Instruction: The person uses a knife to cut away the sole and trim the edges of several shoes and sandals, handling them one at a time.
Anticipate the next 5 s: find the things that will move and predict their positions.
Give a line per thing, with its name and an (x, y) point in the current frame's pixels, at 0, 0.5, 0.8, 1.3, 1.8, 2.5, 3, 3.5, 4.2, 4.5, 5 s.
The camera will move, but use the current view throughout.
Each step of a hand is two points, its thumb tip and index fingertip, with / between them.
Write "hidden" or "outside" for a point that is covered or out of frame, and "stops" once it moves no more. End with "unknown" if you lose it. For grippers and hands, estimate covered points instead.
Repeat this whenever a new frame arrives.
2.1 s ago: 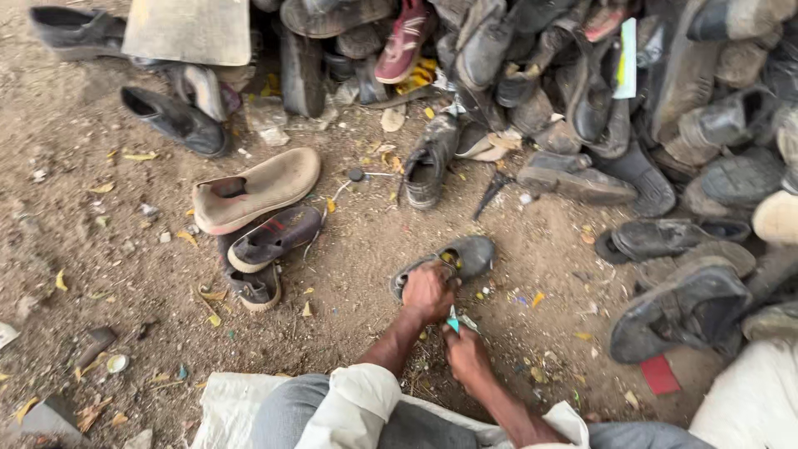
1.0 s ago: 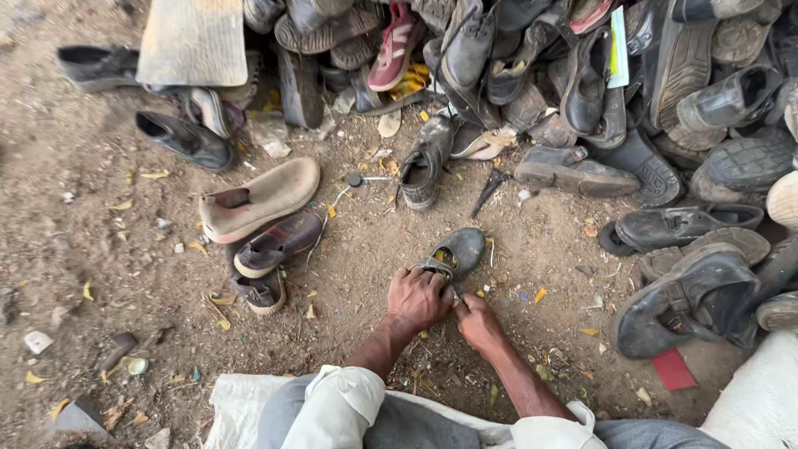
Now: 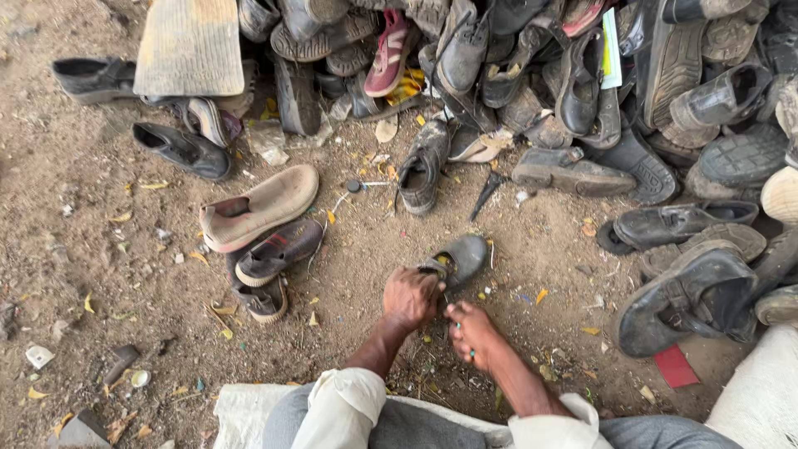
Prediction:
knife with teal handle: (451, 312) (451, 303) (445, 326) (442, 334) (448, 304) (430, 315) (441, 305) (451, 301) (450, 324) (449, 334) (447, 322)
black strap shoe: (450, 267) (452, 266) (447, 266) (450, 267) (441, 249) (431, 245) (435, 247) (426, 240) (423, 249) stops
left hand: (444, 284)/(427, 295) (448, 285)/(432, 296) (443, 284)/(432, 291) (442, 286)/(432, 297) (433, 285)/(430, 288) (421, 271)/(422, 270) (444, 287)/(426, 298) (449, 283)/(441, 288) (460, 285)/(457, 295) (460, 278)/(456, 293) (464, 279)/(461, 287)
right hand: (453, 307)/(445, 314) (450, 308)/(444, 315) (437, 326)/(443, 328) (437, 335)/(439, 326) (453, 315)/(446, 321) (437, 336)/(429, 333) (438, 310)/(443, 294) (453, 306)/(445, 305) (446, 327)/(440, 329) (444, 341)/(439, 342) (442, 321)/(434, 337)

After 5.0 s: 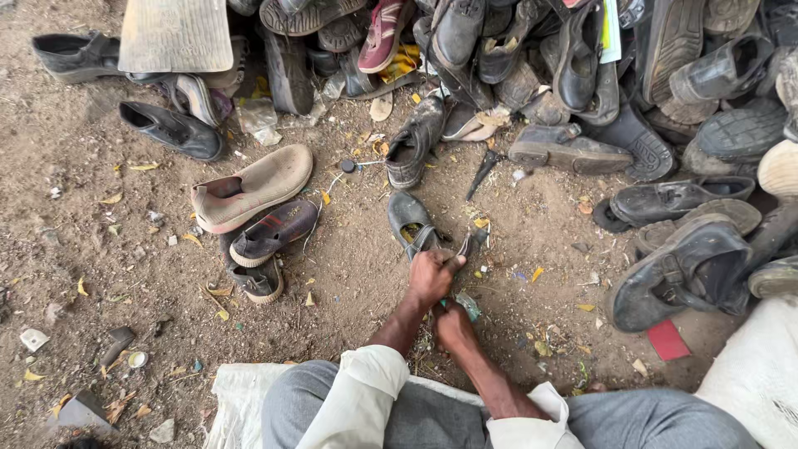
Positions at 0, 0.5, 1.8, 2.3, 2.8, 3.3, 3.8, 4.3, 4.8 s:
knife with teal handle: (444, 303) (448, 292) (437, 296) (454, 289) (445, 287) (446, 311) (462, 292) (454, 291) (441, 283)
black strap shoe: (416, 232) (401, 238) (393, 242) (384, 281) (384, 280) (386, 284) (386, 281) (384, 286) (383, 288)
left hand: (461, 260)/(458, 268) (437, 291)/(441, 285) (448, 273)/(435, 278) (446, 265)/(436, 265) (439, 269)/(432, 269) (444, 273)/(436, 266) (438, 263)/(433, 269) (427, 254)/(419, 255) (431, 260)/(423, 260)
right hand: (439, 302)/(431, 318) (445, 295)/(442, 290) (429, 303)/(425, 320) (447, 293)/(457, 290) (441, 296)/(441, 306) (439, 323)/(441, 327) (463, 303)/(464, 315) (458, 313)/(461, 323) (441, 290)/(438, 307)

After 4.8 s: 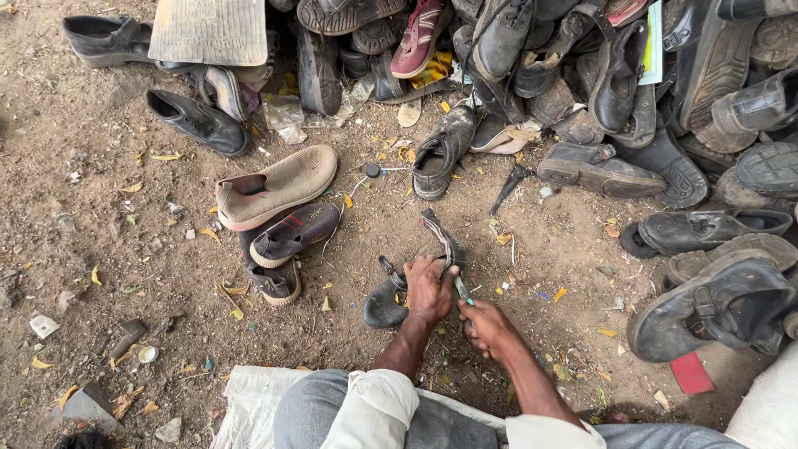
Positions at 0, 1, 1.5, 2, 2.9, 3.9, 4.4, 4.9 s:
knife with teal handle: (464, 293) (449, 318) (446, 304) (446, 277) (454, 295) (454, 304) (456, 309) (460, 329)
black strap shoe: (405, 294) (406, 290) (413, 284) (416, 277) (421, 300) (426, 291) stops
left hand: (456, 270)/(447, 268) (445, 259)/(436, 254) (431, 301)/(419, 285) (446, 285)/(438, 285) (454, 272)/(437, 251) (453, 261)/(438, 257) (454, 262)/(435, 263) (455, 263)/(437, 264)
right hand: (464, 301)/(460, 317) (449, 333)/(446, 335) (445, 319)/(452, 324) (453, 293)/(452, 302) (451, 298)/(456, 292) (453, 314)/(463, 328) (460, 329)/(465, 341) (460, 349)/(470, 362)

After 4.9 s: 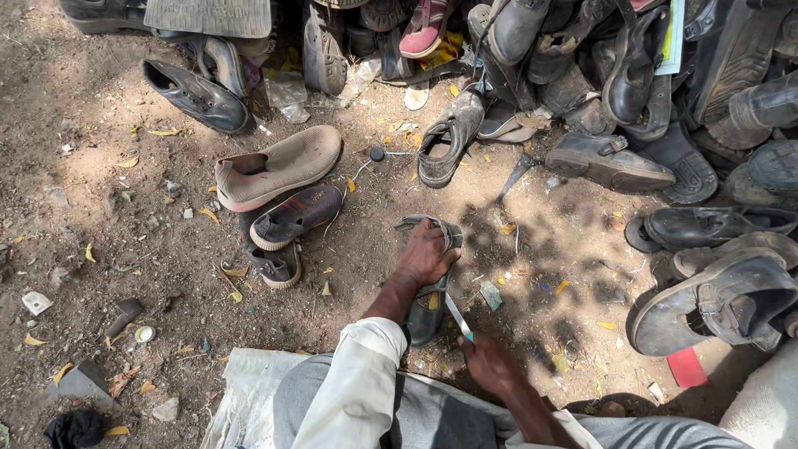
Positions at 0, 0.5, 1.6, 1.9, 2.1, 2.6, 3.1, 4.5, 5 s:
knife with teal handle: (460, 321) (456, 335) (469, 300) (457, 305) (455, 290) (450, 308) (446, 339) (448, 312) (460, 309)
black strap shoe: (429, 284) (427, 286) (434, 258) (433, 258) (436, 258) (438, 259) (440, 256) (449, 230) (457, 229)
left hand: (459, 254)/(440, 255) (462, 253)/(444, 247) (438, 295)/(427, 294) (435, 296)/(427, 294) (438, 298)/(429, 294) (438, 294)/(431, 293) (434, 287)/(431, 287) (457, 259)/(454, 267) (472, 265)/(459, 268)
right hand: (460, 341)/(469, 354) (453, 356)/(462, 349) (478, 320)/(479, 332) (455, 316)/(463, 321) (451, 297)/(458, 299) (446, 319)/(452, 324) (444, 354)/(445, 371) (447, 317)/(441, 335) (453, 311)/(452, 330)

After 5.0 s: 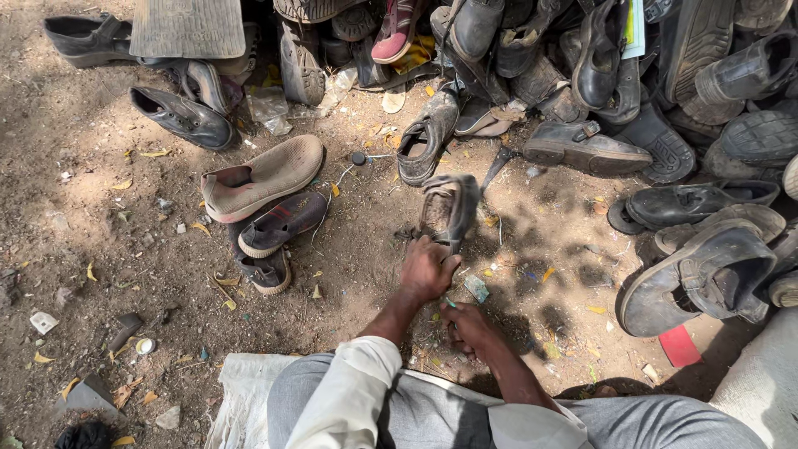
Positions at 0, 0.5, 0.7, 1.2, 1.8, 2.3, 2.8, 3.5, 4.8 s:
knife with teal handle: (450, 302) (454, 311) (466, 291) (463, 281) (459, 274) (459, 279) (455, 283) (446, 297) (441, 287)
black strap shoe: (443, 224) (435, 215) (417, 237) (402, 239) (392, 269) (390, 266) (393, 267) (396, 271) (392, 265)
left hand: (459, 258)/(447, 262) (457, 240)/(457, 255) (445, 238)/(439, 252) (455, 259)/(456, 239) (445, 256)/(436, 248) (442, 251)/(434, 248) (444, 253)/(436, 248) (443, 252)/(434, 246) (427, 225)/(420, 231)
right hand: (443, 304)/(444, 322) (447, 324)/(442, 343) (458, 297)/(454, 319) (462, 293)/(470, 300) (457, 285)/(467, 293) (455, 292)/(461, 305) (455, 291)/(457, 313) (442, 309)/(443, 314) (442, 299)/(446, 306)

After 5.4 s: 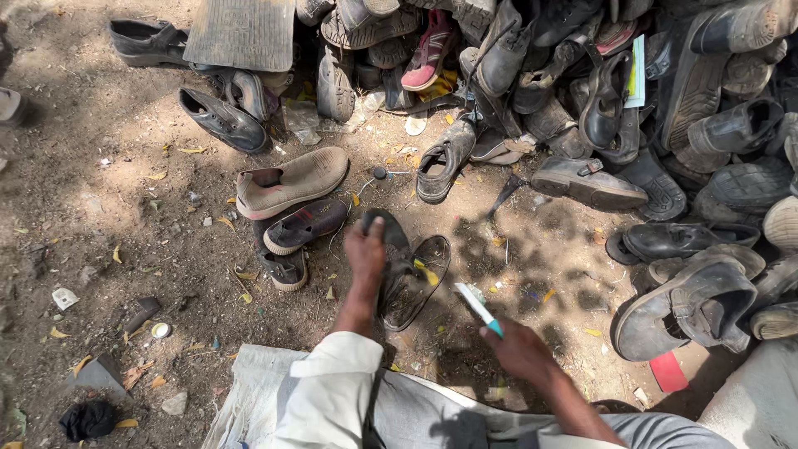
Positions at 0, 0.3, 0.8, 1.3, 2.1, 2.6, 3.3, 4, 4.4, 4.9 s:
knife with teal handle: (480, 311) (505, 317) (477, 306) (478, 291) (475, 291) (467, 299) (464, 294) (454, 286) (466, 304) (459, 288)
black strap shoe: (388, 252) (182, 311) hidden hidden hidden hidden hidden hidden hidden hidden
dark cut-off shoe sole: (416, 283) (416, 283) (416, 283) (412, 257) (268, 192) hidden hidden hidden hidden hidden
dusty black lace-up shoe: (446, 160) (446, 160) (446, 160) (446, 160) (446, 160) (446, 160) (461, 248) (462, 251) (462, 251) (467, 255)
left hand: (380, 221)/(385, 218) (175, 286)/(167, 281) (274, 332)/(243, 311) (386, 262)/(391, 266) (260, 225)/(238, 212) (438, 175)/(420, 160) (437, 285)/(436, 260) (440, 281)/(448, 280) (428, 277)/(439, 281) (436, 282)/(446, 285)
right hand: (486, 329)/(495, 340) (512, 335)/(522, 336) (485, 321)/(490, 307) (486, 309)/(498, 311) (484, 308)/(493, 311) (479, 316)/(487, 312) (477, 315)/(479, 313) (462, 306)/(467, 287) (473, 325)/(479, 325) (469, 310)/(469, 313)

